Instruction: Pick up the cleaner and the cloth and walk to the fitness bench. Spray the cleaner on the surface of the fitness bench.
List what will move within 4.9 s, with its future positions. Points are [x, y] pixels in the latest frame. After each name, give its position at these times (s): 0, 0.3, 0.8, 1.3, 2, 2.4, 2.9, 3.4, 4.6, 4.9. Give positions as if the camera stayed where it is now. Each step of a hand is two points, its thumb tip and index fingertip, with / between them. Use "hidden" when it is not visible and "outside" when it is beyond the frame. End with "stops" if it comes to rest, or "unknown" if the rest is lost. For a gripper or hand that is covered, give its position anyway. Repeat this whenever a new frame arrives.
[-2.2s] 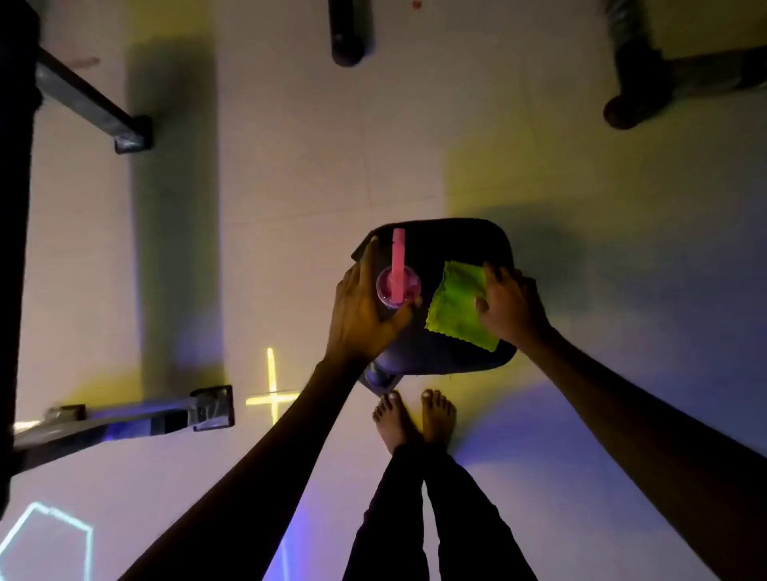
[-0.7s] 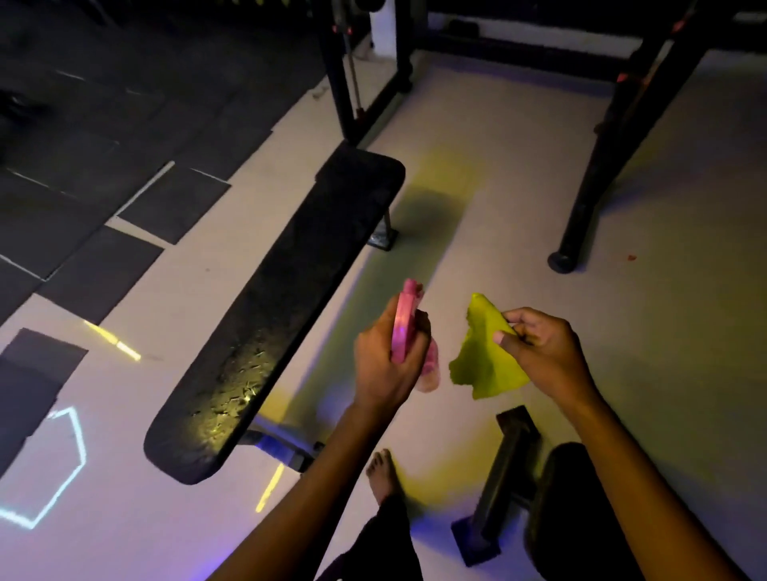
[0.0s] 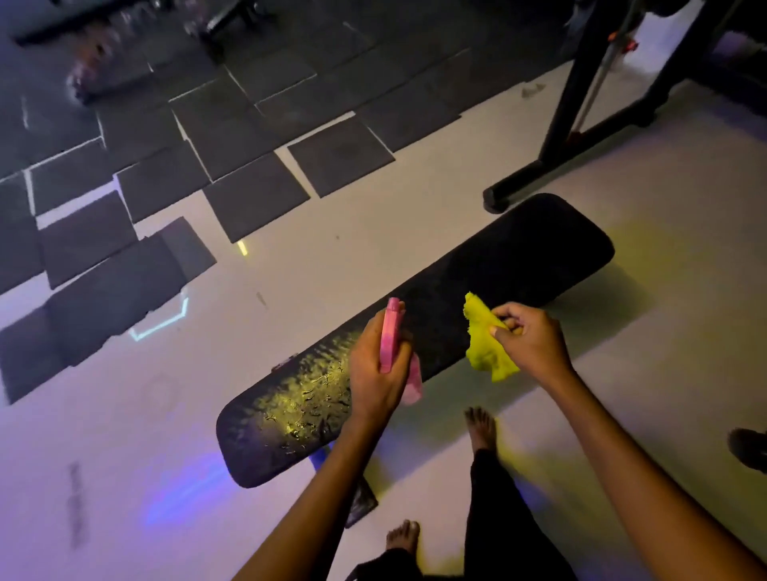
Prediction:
pink spray bottle: [400, 357] [381, 317] [373, 322] [362, 328] [319, 500] [336, 491] [373, 445] [388, 408] [454, 256] [463, 255]
yellow-green cloth: [488, 339] [438, 281] [420, 309] stops
left hand: [405, 338]/[401, 311] [382, 293]/[374, 277] [372, 299]/[359, 294] [353, 307]/[339, 301] [280, 470]/[276, 464] [305, 455]/[307, 454] [356, 403]/[357, 405] [381, 360]/[377, 357] [473, 241]/[441, 219] [421, 299]/[402, 290]
right hand: [494, 333]/[491, 324] [445, 272]/[440, 267] [434, 348]/[429, 322] [412, 351]/[416, 324] [315, 434]/[298, 400] [326, 421]/[311, 386] [378, 373]/[370, 339] [410, 346]/[401, 314] [488, 307]/[492, 285] [459, 316]/[463, 308]

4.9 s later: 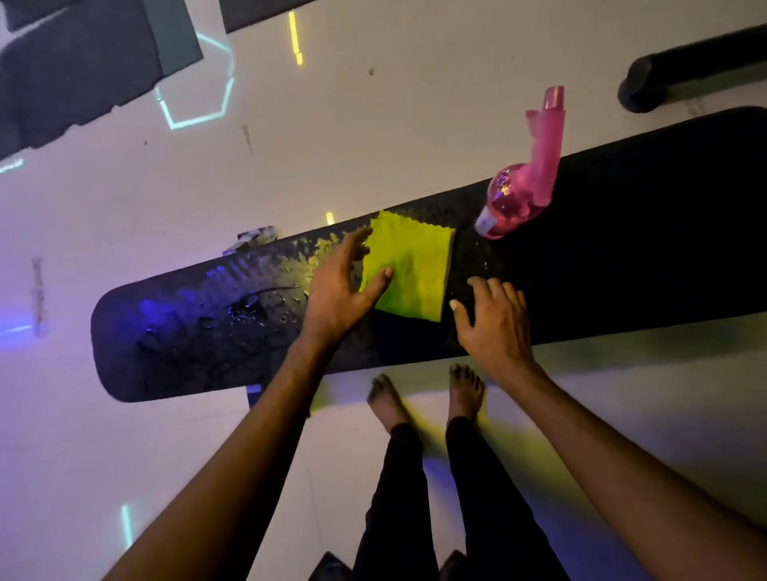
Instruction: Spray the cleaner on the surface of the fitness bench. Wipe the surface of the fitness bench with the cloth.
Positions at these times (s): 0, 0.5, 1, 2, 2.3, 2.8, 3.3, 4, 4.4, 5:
yellow-green cloth: [407, 265] [372, 275] [247, 346] [137, 344] [152, 330] [154, 335] [135, 337] [132, 340] [130, 342] [151, 339]
left hand: [391, 268]/[369, 234] [279, 339]/[285, 329] [196, 347]/[192, 342] [125, 414]/[129, 409] [155, 349]/[132, 327] [165, 334]/[133, 325] [140, 327]/[107, 312] [131, 336]/[99, 321] [134, 325]/[105, 308] [156, 322]/[123, 308]
right hand: [457, 305]/[475, 291] [367, 307]/[366, 299] [221, 341]/[203, 336] [171, 343]/[160, 312] [188, 354]/[178, 306] [185, 353]/[171, 293] [177, 348]/[162, 290] [180, 347]/[165, 290] [186, 344]/[167, 290] [222, 333]/[207, 279]

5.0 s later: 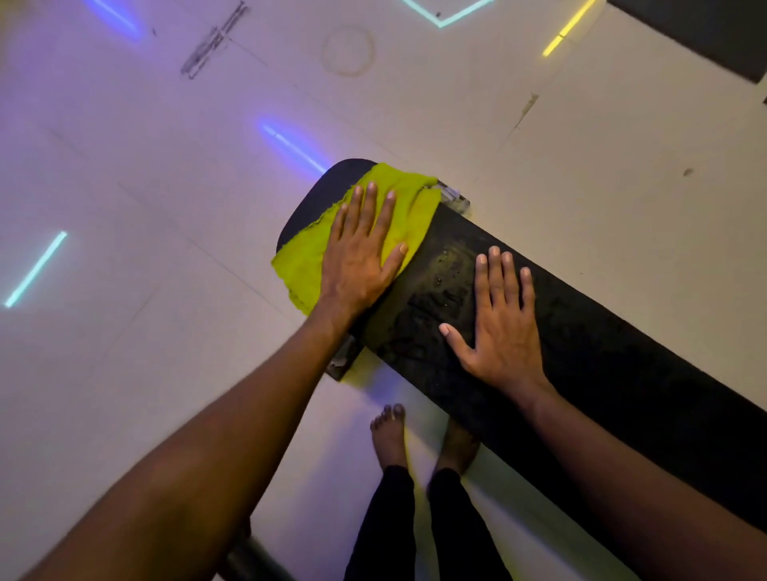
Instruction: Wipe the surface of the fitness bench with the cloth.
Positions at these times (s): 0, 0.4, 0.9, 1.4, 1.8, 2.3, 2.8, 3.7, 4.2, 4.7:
yellow-green cloth: [357, 236] [376, 256] [392, 269] [381, 258] [359, 243] [389, 262] [424, 290] [471, 309] [487, 320] [476, 336]
left hand: [399, 242]/[381, 195] [420, 246]/[408, 194] [440, 255]/[434, 208] [424, 249]/[415, 202] [405, 214]/[392, 169] [432, 248]/[427, 201] [472, 281]/[464, 233] [528, 305]/[540, 262] [543, 316]/[557, 274] [503, 338]/[508, 293]
right hand: [446, 318]/[488, 259] [448, 317]/[490, 258] [469, 330]/[515, 270] [462, 325]/[512, 266] [443, 311]/[491, 253] [473, 334]/[523, 279] [499, 353]/[558, 305] [533, 387]/[601, 347] [531, 388]/[599, 347] [539, 402]/[599, 356]

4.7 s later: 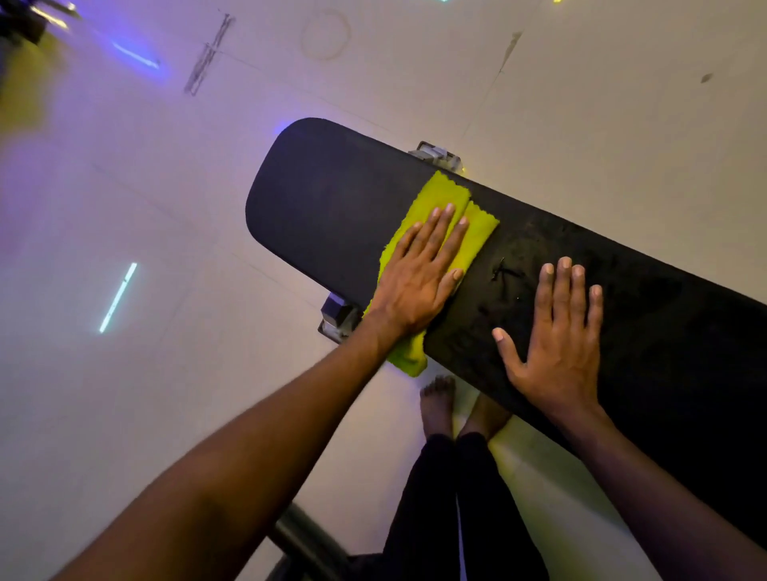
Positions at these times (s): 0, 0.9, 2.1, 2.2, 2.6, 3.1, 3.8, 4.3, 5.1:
yellow-green cloth: [428, 266] [477, 266] [488, 310] [505, 308] [481, 319] [530, 330] [568, 314] [552, 338] [624, 358]
left hand: [453, 263]/[454, 218] [538, 258]/[551, 211] [531, 323]/[525, 271] [557, 328]/[559, 278] [515, 348]/[503, 296] [575, 371]/[572, 314] [642, 310]/[660, 259] [606, 339]/[627, 292] [716, 373]/[741, 322]
right hand: [501, 324]/[556, 268] [555, 339]/[628, 290] [578, 373]/[657, 329] [563, 377]/[639, 329] [572, 395]/[636, 340] [592, 399]/[670, 352] [609, 407]/[696, 370] [622, 425]/[710, 387] [663, 452]/[739, 410]

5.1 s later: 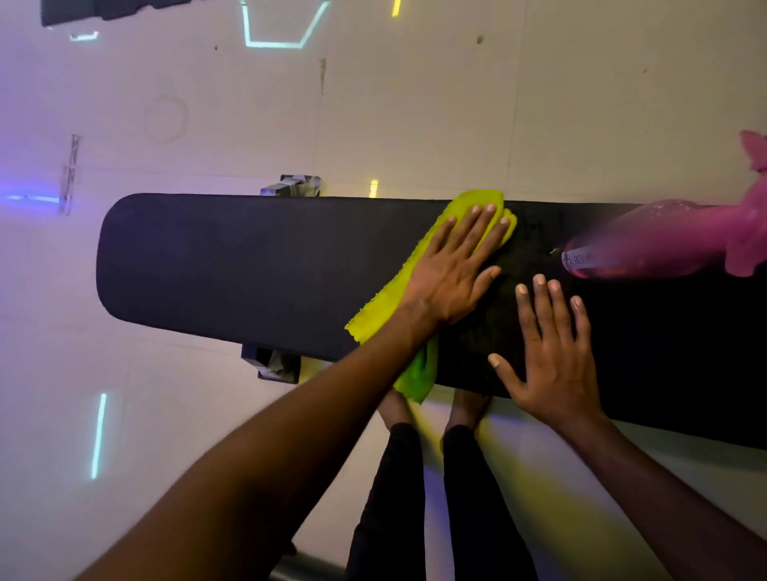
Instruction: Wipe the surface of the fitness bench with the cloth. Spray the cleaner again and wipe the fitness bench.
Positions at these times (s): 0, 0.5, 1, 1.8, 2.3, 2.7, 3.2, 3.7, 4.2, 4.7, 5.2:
yellow-green cloth: [431, 285] [423, 295] [432, 289] [458, 296] [423, 308] [435, 294] [407, 295] [411, 297] [427, 296] [434, 307] [435, 294]
left hand: [493, 267]/[494, 220] [472, 280]/[471, 235] [388, 330]/[385, 315] [443, 349]/[442, 329] [454, 336]/[423, 288] [471, 290]/[453, 241] [441, 301]/[426, 253] [442, 329]/[427, 280] [469, 320]/[448, 274] [494, 270]/[498, 236] [745, 270]/[722, 123]
right hand: [496, 347]/[528, 287] [489, 348]/[529, 287] [491, 331]/[498, 296] [507, 313]/[520, 287] [522, 353]/[552, 299] [520, 352]/[562, 296] [515, 353]/[563, 300] [506, 359]/[554, 305] [502, 360]/[551, 306] [581, 347]/[592, 319] [651, 352]/[704, 310]

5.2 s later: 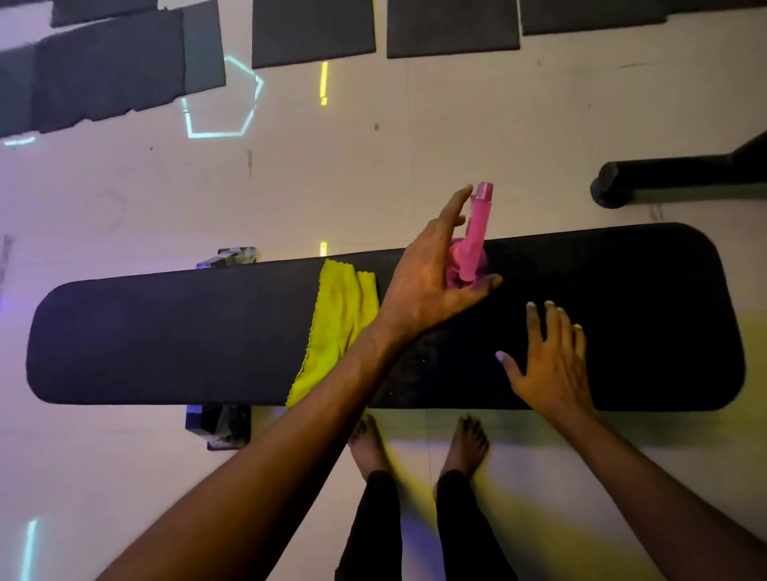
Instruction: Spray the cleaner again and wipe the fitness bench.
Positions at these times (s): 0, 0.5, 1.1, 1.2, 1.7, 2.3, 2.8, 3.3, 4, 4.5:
pink spray bottle: [467, 254] [489, 273] [510, 355] [504, 363] [470, 398] [389, 420] [267, 365] [219, 327] [205, 317] [207, 321]
yellow-green cloth: [336, 326] [336, 326] [336, 326] [336, 326] [336, 326] [336, 326] [336, 326] [336, 326] [336, 345] [365, 361]
left hand: [497, 276]/[460, 190] [533, 237]/[532, 175] [574, 317]/[573, 322] [573, 331]/[563, 334] [544, 372]/[533, 358] [441, 385]/[437, 364] [273, 318]/[265, 281] [218, 295]/[178, 271] [229, 324]/[140, 292] [391, 382]/[362, 362]
right hand: [501, 348]/[536, 310] [551, 347]/[592, 309] [624, 370]/[681, 349] [624, 372]/[681, 352] [597, 392]/[661, 370] [497, 379]/[548, 341] [393, 368]/[420, 322] [401, 351]/[374, 325] [367, 337]/[366, 329] [388, 336]/[391, 330]

